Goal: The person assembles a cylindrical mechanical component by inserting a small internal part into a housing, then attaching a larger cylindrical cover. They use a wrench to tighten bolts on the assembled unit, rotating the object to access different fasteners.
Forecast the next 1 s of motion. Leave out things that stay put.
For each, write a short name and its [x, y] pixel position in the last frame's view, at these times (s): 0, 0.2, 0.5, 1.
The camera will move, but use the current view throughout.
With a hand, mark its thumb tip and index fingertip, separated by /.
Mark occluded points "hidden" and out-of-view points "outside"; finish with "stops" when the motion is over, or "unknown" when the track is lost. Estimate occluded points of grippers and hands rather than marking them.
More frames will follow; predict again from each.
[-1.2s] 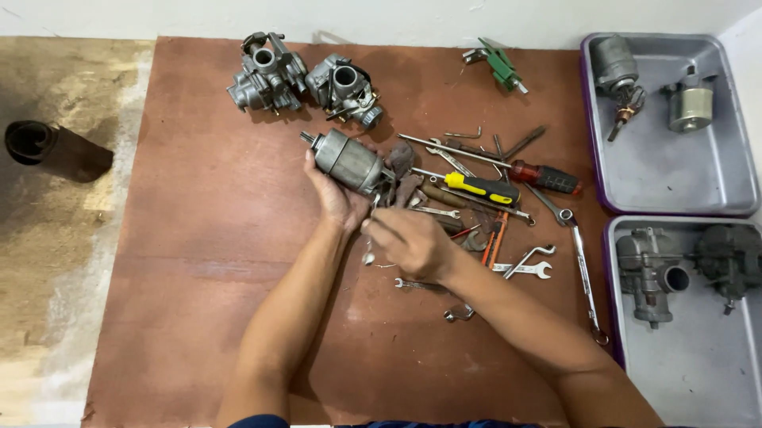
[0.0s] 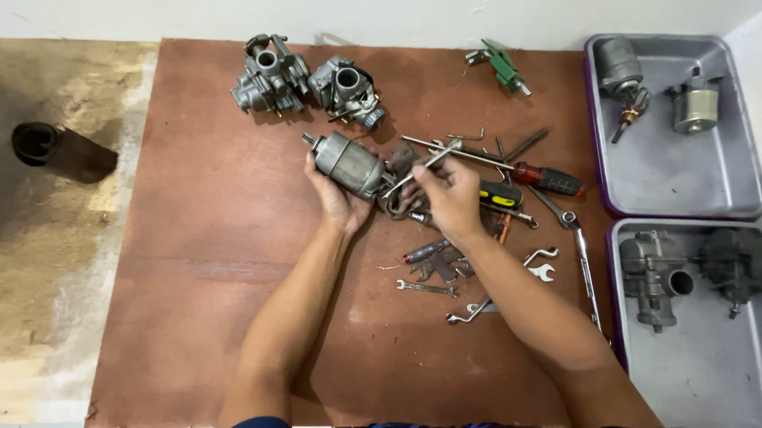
small silver combination wrench: [420, 170] [402, 205] [368, 239] [364, 236]
right hand: [412, 169]/[414, 163] [385, 205]/[390, 200] [370, 249]/[359, 235] [367, 244]/[356, 233]

